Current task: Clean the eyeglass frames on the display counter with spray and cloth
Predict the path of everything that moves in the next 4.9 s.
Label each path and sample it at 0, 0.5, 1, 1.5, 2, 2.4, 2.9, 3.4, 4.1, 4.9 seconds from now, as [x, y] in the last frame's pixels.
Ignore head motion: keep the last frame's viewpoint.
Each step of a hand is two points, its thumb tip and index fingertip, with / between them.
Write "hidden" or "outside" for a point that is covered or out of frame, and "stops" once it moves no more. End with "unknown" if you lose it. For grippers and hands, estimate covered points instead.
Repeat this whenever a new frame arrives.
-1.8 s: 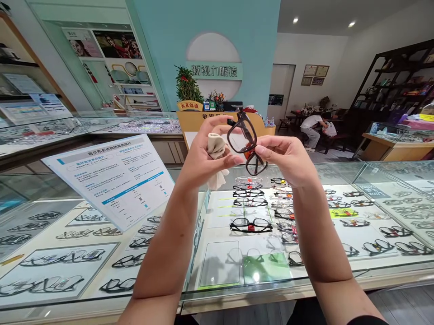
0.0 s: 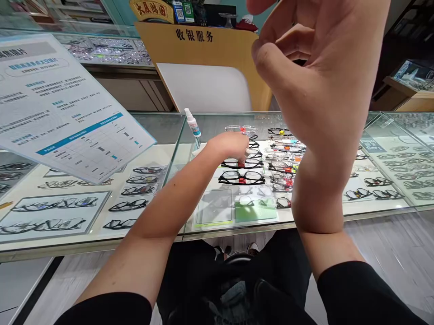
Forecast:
dark brown eyeglasses with tag on temple: [250, 154] [250, 154] [246, 153] [243, 127] outside outside [200, 12] outside outside outside
left hand: [246, 170]/[240, 162] [243, 166]/[241, 158] [247, 159]/[251, 142] unknown
right hand: [273, 47]/[246, 21] [268, 56]/[241, 35] [270, 65]/[244, 45] [279, 50]/[254, 25] [218, 8]/[239, 44] outside/[243, 41] outside [262, 16]/outside [234, 67]/[223, 29] [203, 73]/[208, 54]

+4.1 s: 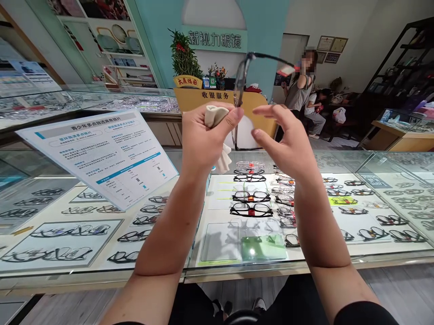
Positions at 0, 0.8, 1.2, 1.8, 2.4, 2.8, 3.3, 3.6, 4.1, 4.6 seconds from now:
dark brown eyeglasses with tag on temple: [241, 97] [254, 116] [264, 144] [260, 156] [256, 157] [257, 157] [257, 157] [257, 158] [239, 172] [242, 169]
beige cleaning cloth: hidden hidden [202, 190] [211, 205] stops
small white spray bottle: [212, 161] [212, 161] [212, 161] [212, 161] [212, 161] [188, 152] [209, 165] [215, 169] [220, 175] [223, 180]
left hand: [253, 104]/[237, 118] [247, 122]/[242, 132] [223, 165]/[220, 167] [218, 170]/[215, 172] [222, 170]/[217, 160] [201, 157]/[197, 153] [211, 159]/[214, 158] [213, 152]/[220, 163] [222, 159]/[226, 175] [229, 167]/[228, 181]
right hand: [254, 134]/[249, 117] [241, 144]/[240, 130] [253, 162]/[251, 152] [251, 169]/[251, 160] [247, 170]/[245, 161] [249, 171]/[247, 161] [249, 171]/[247, 162] [248, 171]/[247, 164] [238, 185]/[233, 185] [241, 179]/[234, 179]

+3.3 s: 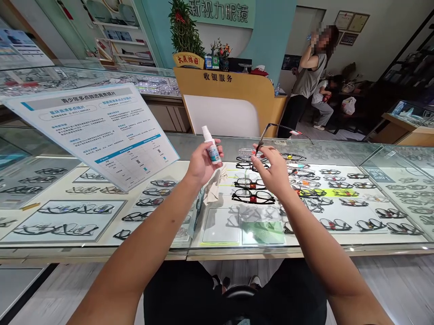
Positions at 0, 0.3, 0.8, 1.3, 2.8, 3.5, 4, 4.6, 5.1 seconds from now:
dark brown eyeglasses with tag on temple: [262, 143] [262, 143] [242, 157] [246, 154] [255, 149] [257, 148] [258, 148] [252, 149] [251, 150]
beige cleaning cloth: [214, 188] [214, 188] [214, 188] [214, 188] [214, 188] [214, 188] [217, 171] [239, 179] [237, 180]
small white spray bottle: [212, 147] [217, 152] [223, 159] [226, 164] hidden [186, 151] stops
left hand: [213, 143]/[216, 142] [215, 135]/[222, 147] [225, 143]/[228, 161] [231, 152]/[230, 166] unknown
right hand: [252, 157]/[251, 148] [252, 157]/[250, 150] [241, 171]/[235, 171] [244, 165]/[236, 164] [252, 155]/[246, 153] [254, 154]/[247, 152] [254, 154]/[248, 151] [250, 158]/[241, 155] [250, 159]/[240, 160]

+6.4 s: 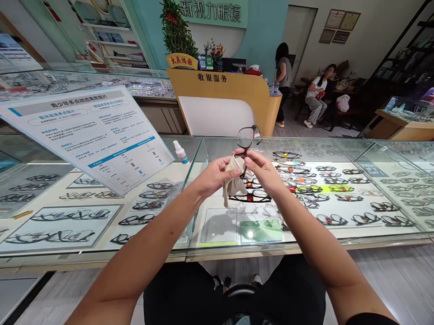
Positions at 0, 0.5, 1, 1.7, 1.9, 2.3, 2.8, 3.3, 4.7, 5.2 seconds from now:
dark brown eyeglasses with tag on temple: [245, 150] [246, 149] [246, 150] [248, 153] [249, 152] [249, 153] [246, 152] [244, 152] [237, 161] [237, 162]
beige cleaning cloth: [234, 179] [234, 177] [232, 172] [235, 179] [235, 182] [235, 179] [230, 176] [224, 169] [224, 168] [226, 166]
left hand: [245, 172]/[245, 165] [245, 169]/[245, 169] [249, 165]/[245, 162] [241, 160]/[245, 163] [244, 168]/[249, 167] [250, 176]/[247, 167] [243, 158]/[241, 160] [224, 144]/[231, 156] [238, 160]/[235, 159] [241, 162]/[235, 160]
right hand: [244, 158]/[236, 157] [245, 157]/[236, 153] [245, 155]/[231, 154] [246, 156]/[235, 161] [248, 153]/[237, 155] [248, 152]/[236, 156] [241, 159]/[241, 177] [247, 156]/[235, 161] [239, 164]/[233, 173] [236, 167]/[231, 177]

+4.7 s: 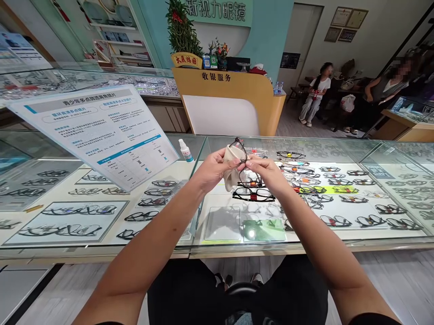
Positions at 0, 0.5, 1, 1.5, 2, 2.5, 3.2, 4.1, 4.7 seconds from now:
dark brown eyeglasses with tag on temple: [243, 160] [242, 160] [241, 161] [238, 162] [241, 162] [240, 162] [241, 162] [254, 153] [255, 156]
beige cleaning cloth: [232, 166] [233, 163] [231, 164] [230, 173] [235, 164] [230, 165] [232, 167] [214, 162] [221, 166]
left hand: [244, 159]/[240, 158] [246, 161]/[240, 159] [246, 159]/[237, 162] [239, 148]/[234, 162] [236, 148]/[242, 155] [245, 156]/[240, 157] [246, 159]/[240, 157] [221, 140]/[223, 152] [224, 169]/[222, 168]
right hand: [245, 163]/[238, 171] [242, 165]/[236, 175] [240, 168]/[233, 179] [236, 171]/[229, 181] [243, 162]/[239, 175] [240, 166]/[235, 179] [242, 164]/[238, 178] [259, 148]/[250, 162] [261, 149]/[255, 164]

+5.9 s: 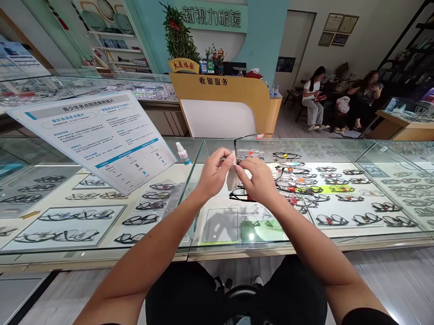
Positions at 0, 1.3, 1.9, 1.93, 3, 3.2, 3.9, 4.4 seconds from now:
dark brown eyeglasses with tag on temple: [238, 159] [251, 168] [238, 74] [238, 74] [235, 85] stops
beige cleaning cloth: [232, 175] hidden [203, 186] stops
left hand: [236, 154]/[231, 163] [248, 181]/[240, 152] [222, 103]/[189, 44] [221, 104]/[189, 46] [221, 105]/[197, 62] [221, 101]/[198, 65] [225, 105]/[197, 59] [230, 112]/[196, 65]
right hand: [234, 166]/[234, 174] [255, 167]/[257, 182] [272, 112]/[290, 59] [270, 112]/[288, 60] [263, 102]/[269, 84] [262, 103]/[266, 86] [262, 103]/[263, 87] [261, 109]/[259, 91]

